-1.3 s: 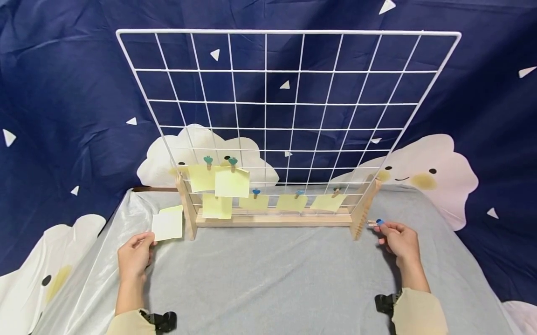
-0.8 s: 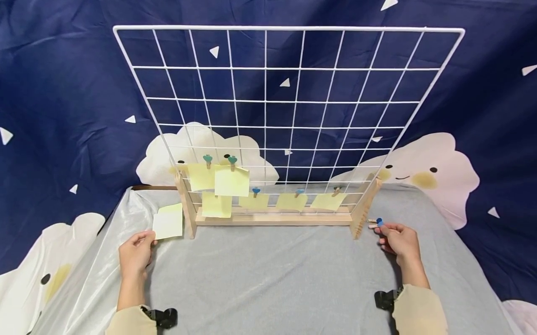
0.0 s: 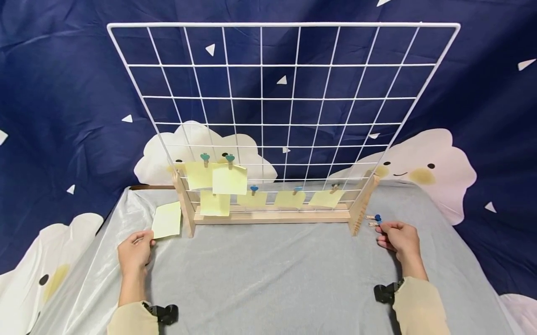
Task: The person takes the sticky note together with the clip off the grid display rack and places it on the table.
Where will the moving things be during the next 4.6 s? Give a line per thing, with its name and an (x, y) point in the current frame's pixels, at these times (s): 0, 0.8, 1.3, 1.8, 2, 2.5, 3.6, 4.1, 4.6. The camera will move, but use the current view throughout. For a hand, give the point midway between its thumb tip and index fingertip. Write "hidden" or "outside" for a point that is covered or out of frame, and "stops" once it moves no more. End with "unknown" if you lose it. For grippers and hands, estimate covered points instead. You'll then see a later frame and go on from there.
left hand: (159, 233) (158, 232) (160, 230) (164, 230) (169, 227) (180, 220) (208, 202) (216, 198) (218, 194)
right hand: (387, 225) (386, 221) (383, 215) (379, 207) (377, 206) (363, 199) (316, 185) (289, 182) (267, 176)

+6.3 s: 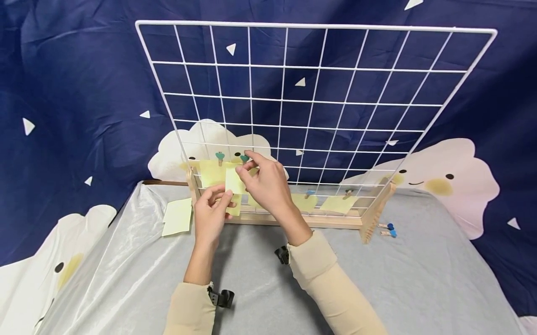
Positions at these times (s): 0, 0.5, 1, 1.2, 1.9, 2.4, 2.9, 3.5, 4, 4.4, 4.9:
yellow sticky note: (237, 181) (239, 180) (240, 179) (240, 180) (237, 186) (228, 189) (223, 192) (218, 193) (210, 199) (202, 204) (189, 210)
green wooden clip: (244, 161) (246, 161) (247, 163) (248, 162) (255, 165) (268, 171) (284, 175) (301, 183) (310, 189) (325, 192) (339, 194)
left hand: (236, 189) (236, 189) (235, 190) (234, 191) (228, 196) (220, 199) (214, 201) (210, 203) (201, 207) (194, 213) (183, 220)
right hand: (248, 160) (250, 161) (251, 161) (253, 159) (261, 161) (275, 168) (291, 173) (308, 181) (319, 185) (333, 189) (346, 191)

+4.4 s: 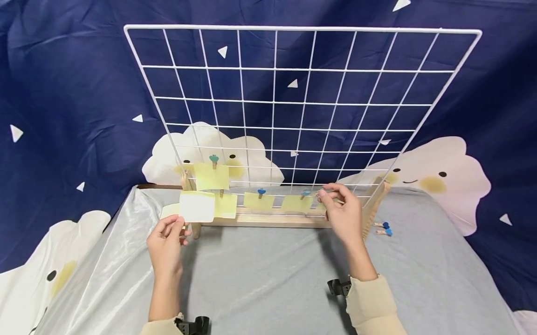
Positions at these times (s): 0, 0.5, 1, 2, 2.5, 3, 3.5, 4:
yellow sticky note: (197, 207) (183, 214) (177, 218) (174, 226) (174, 229) (176, 233) stops
green wooden clip: (320, 193) (334, 194) (344, 197) (368, 206) (378, 209) (383, 218) (384, 226) (385, 234)
left hand: (189, 216) (178, 224) (171, 229) (167, 235) (167, 240) stops
right hand: (327, 189) (340, 191) (351, 193) (375, 202) (387, 207) (394, 212) (398, 222) (397, 233)

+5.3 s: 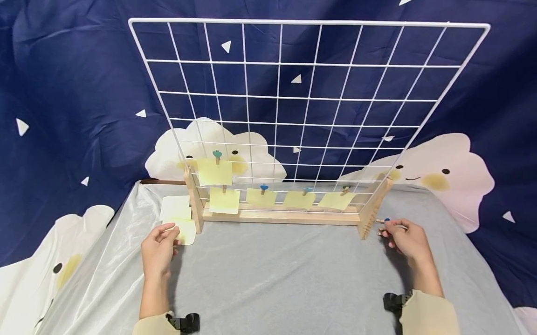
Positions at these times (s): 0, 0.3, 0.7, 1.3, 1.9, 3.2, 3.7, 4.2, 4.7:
left hand: (183, 226) (187, 223) (190, 221) (195, 217) (201, 210) (212, 192) (212, 186) (212, 183) (212, 181)
right hand: (391, 223) (382, 220) (379, 222) (354, 216) (322, 202) (254, 174) (233, 160) (224, 153) (221, 153)

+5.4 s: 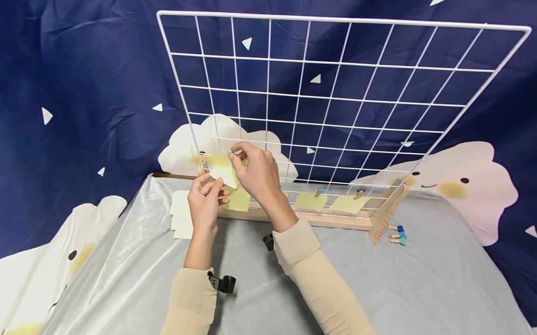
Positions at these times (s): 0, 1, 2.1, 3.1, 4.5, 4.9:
yellow sticky note: (222, 172) (227, 172) (224, 182) (219, 194) (218, 205) (220, 211)
green wooden clip: (233, 154) (235, 155) (259, 159) (297, 176) (368, 202) (389, 211)
left hand: (224, 176) (226, 182) (218, 191) (211, 202) (209, 215) (211, 221)
right hand: (238, 153) (242, 152) (267, 157) (305, 172) (376, 199) (396, 208)

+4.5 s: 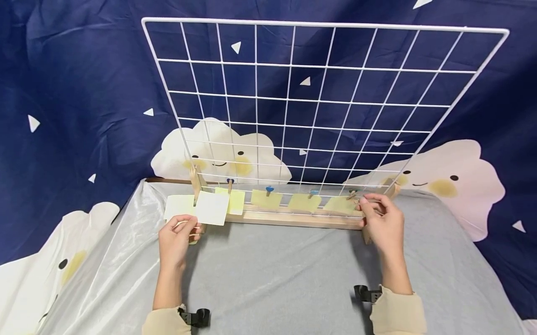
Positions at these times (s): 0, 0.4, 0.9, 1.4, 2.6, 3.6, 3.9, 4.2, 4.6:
yellow sticky note: (211, 208) (213, 214) (216, 223) (217, 226) (218, 232) (218, 236) stops
green wooden clip: (360, 202) (380, 210) (387, 222) (390, 226) (392, 236) stops
left hand: (202, 219) (205, 224) (207, 232) (208, 237) (210, 241) (209, 244) (207, 242) (210, 239) (215, 236)
right hand: (368, 198) (387, 207) (398, 217) (404, 222) (405, 234) (406, 227) (406, 223) (404, 217) (403, 214)

